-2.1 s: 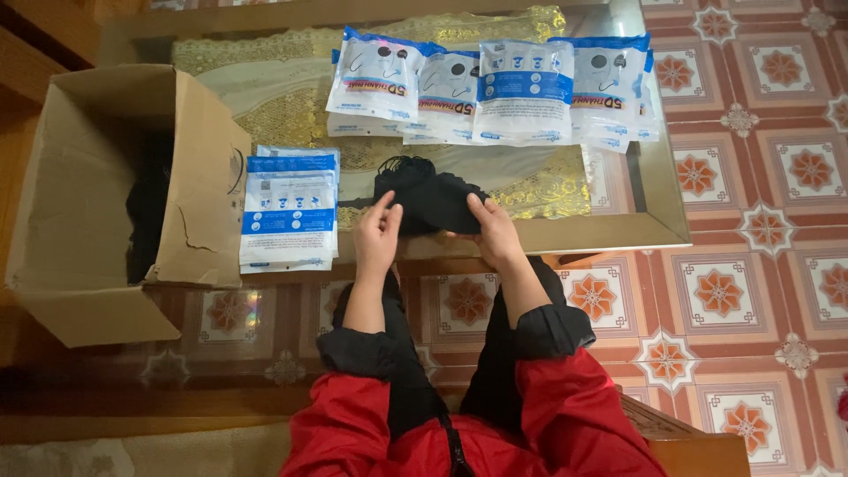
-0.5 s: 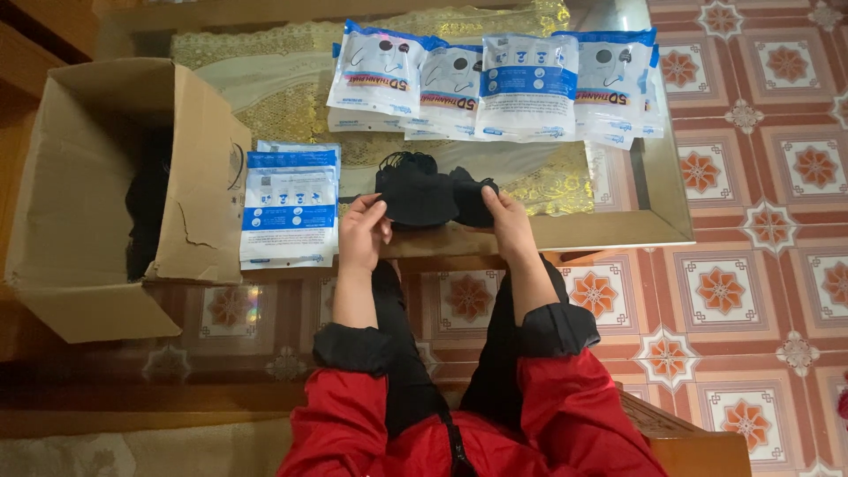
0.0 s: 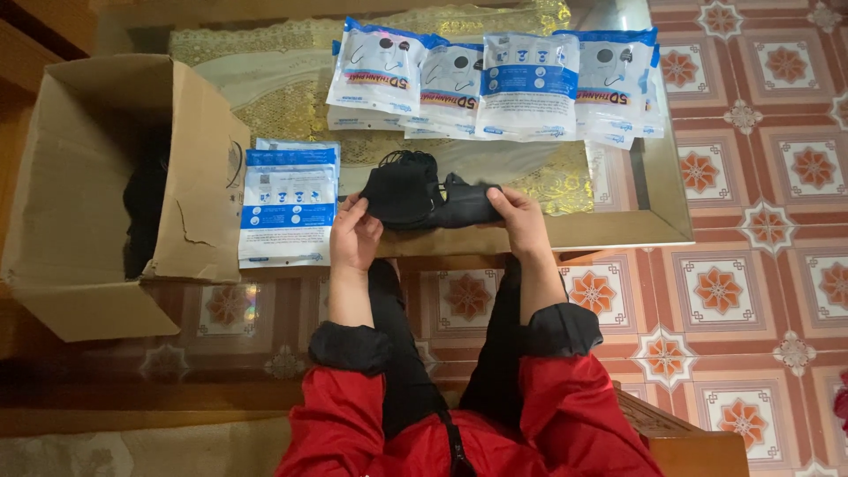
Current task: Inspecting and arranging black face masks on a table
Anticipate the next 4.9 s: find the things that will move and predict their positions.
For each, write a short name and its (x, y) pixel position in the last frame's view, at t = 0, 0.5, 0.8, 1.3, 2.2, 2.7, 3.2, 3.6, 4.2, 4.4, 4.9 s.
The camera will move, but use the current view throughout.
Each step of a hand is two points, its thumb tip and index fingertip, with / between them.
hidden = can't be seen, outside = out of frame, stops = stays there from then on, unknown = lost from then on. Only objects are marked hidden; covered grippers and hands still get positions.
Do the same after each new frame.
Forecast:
stack of black face masks: (416, 179) (416, 179) (416, 179) (416, 179) (416, 179) (416, 179) (373, 181) (387, 181) (359, 179) (364, 193) (321, 225)
black face mask: (398, 193) (378, 175) (408, 196) (405, 201) hidden hidden hidden hidden hidden hidden hidden
black face mask: hidden hidden hidden (458, 188) (425, 199) (405, 192) hidden hidden hidden hidden hidden
black face mask: (469, 204) (495, 178) (485, 175) (471, 191) (467, 209) (478, 193) (405, 190) hidden hidden hidden hidden
left hand: (366, 199)/(363, 196) (353, 197)/(348, 193) (376, 210)/(373, 196) (373, 207)/(362, 193) (392, 202)/(394, 198) (377, 208)/(371, 196) (361, 192)/(373, 198) (410, 212)/(383, 199) (419, 219)/(401, 192) (414, 216)/(407, 197) (410, 206)/(410, 197)
right hand: (490, 188)/(486, 186) (523, 177)/(522, 181) (514, 181)/(510, 185) (488, 185)/(486, 187) (485, 191)/(489, 202) (507, 181)/(514, 182) (422, 190)/(428, 179) (429, 205)/(447, 194) (425, 204)/(447, 182) (423, 202)/(439, 193) (435, 198)/(443, 203)

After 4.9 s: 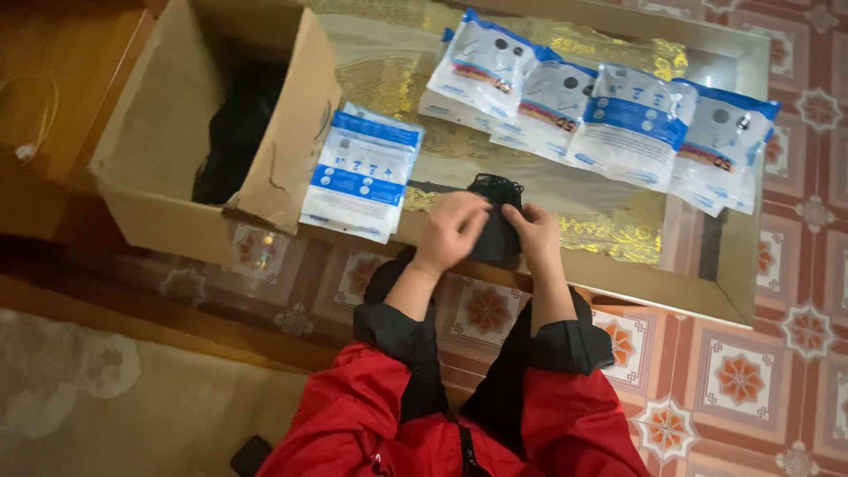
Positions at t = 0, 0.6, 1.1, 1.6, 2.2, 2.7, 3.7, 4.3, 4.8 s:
stack of black face masks: (496, 223) (445, 241) (444, 227) (463, 224) (460, 237) (507, 259) (529, 260) (534, 270) (526, 274)
blue and white plastic mask pouch: (360, 176) (360, 176) (363, 172) (362, 161) (604, 222) (560, 223) (581, 227) (571, 216) (564, 221)
left hand: (488, 212)/(491, 204) (485, 230)/(476, 219) (423, 200)/(413, 185) (475, 223)/(469, 209) (477, 218)/(465, 198) (512, 238)/(507, 218) (512, 245)/(512, 218) (526, 244)/(532, 230) (520, 232)/(521, 235)
right hand: (504, 210)/(509, 216) (466, 204)/(479, 187) (359, 235)/(361, 197) (387, 186)/(394, 189) (632, 254)/(625, 274) (535, 243)/(532, 243) (544, 241)/(546, 227) (538, 233)/(540, 223) (528, 237)/(529, 227)

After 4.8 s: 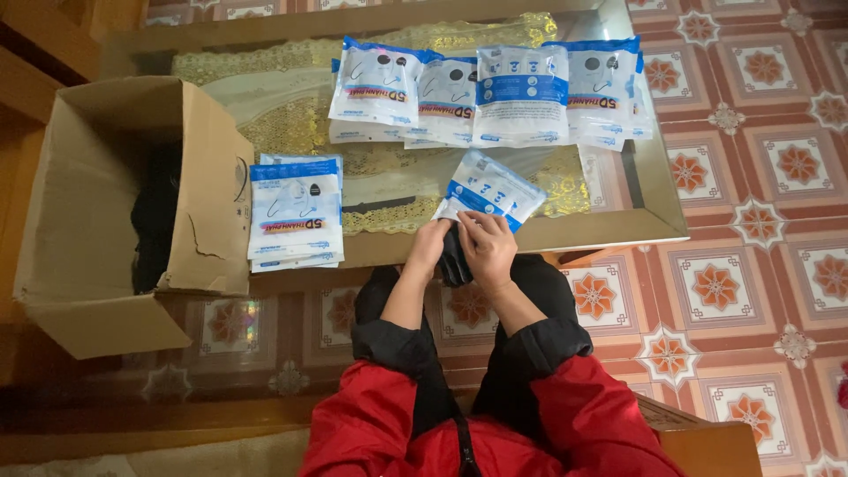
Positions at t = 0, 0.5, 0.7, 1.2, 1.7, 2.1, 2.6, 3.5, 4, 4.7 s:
stack of black face masks: (454, 254) (458, 244) (460, 237) (437, 228) hidden hidden hidden hidden hidden hidden
blue and white plastic mask pouch: (489, 196) (477, 193) (481, 191) (464, 193) (466, 195) (458, 207) (454, 211) (445, 218) (452, 159) (448, 94)
left hand: (456, 219)/(460, 222) (466, 226)/(462, 216) (475, 241)/(467, 218) (456, 225)/(454, 219) (455, 223)/(452, 218) (402, 215)/(406, 205) (432, 216)/(414, 223) (390, 205)/(403, 223) (368, 209)/(384, 212) (381, 215)/(394, 220)
right hand: (462, 221)/(459, 212) (472, 216)/(471, 206) (480, 212)/(478, 201) (455, 224)/(453, 213) (457, 224)/(454, 214) (481, 219)/(474, 206) (495, 191)/(484, 203) (487, 211)/(481, 215) (474, 181)/(480, 178) (431, 126)/(428, 130)

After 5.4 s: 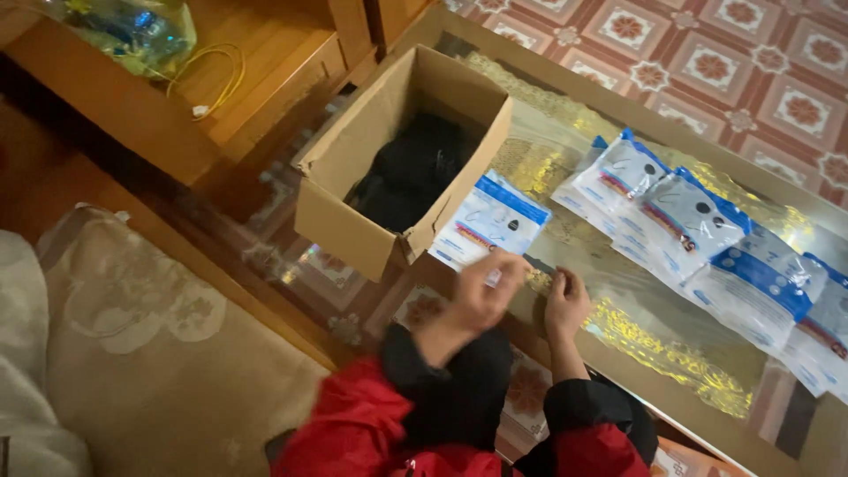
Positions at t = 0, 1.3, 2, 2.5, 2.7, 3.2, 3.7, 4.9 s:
bundle of black face masks: (427, 148) (427, 148) (436, 146) (413, 117) (418, 97) (539, 265) (633, 332) (635, 338)
left hand: (525, 269)/(530, 267) (416, 156)/(425, 139) (420, 161)/(424, 146) (419, 113)/(415, 93) (421, 95)/(411, 66) (540, 267)/(523, 232) (614, 344)/(607, 303) (628, 345)/(619, 306)
right hand: (561, 273)/(559, 266) (549, 272)/(549, 267) (547, 273)/(546, 267) (547, 272)/(547, 264) (550, 273)/(546, 266) (541, 327)/(516, 310) (633, 347)/(649, 338) (647, 334)/(636, 340)

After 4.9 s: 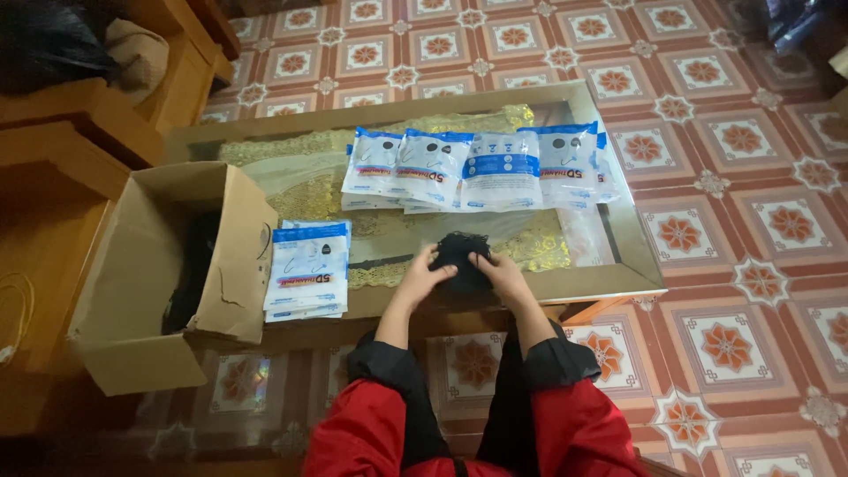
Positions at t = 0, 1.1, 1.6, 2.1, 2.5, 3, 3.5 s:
bundle of black face masks: (462, 262) (459, 255) (459, 260) (465, 258) (489, 250) (472, 259) (460, 264)
left hand: (455, 271)/(438, 248) (437, 262)/(425, 252) (438, 272)/(425, 264) (416, 262)/(415, 256) (402, 272)/(397, 264) (401, 270)/(393, 264) (433, 271)/(421, 255)
right hand: (460, 254)/(466, 263) (470, 250)/(461, 254) (467, 254)/(461, 252) (474, 258)/(470, 256) (501, 250)/(496, 253) (487, 255)/(481, 254) (467, 260)/(463, 257)

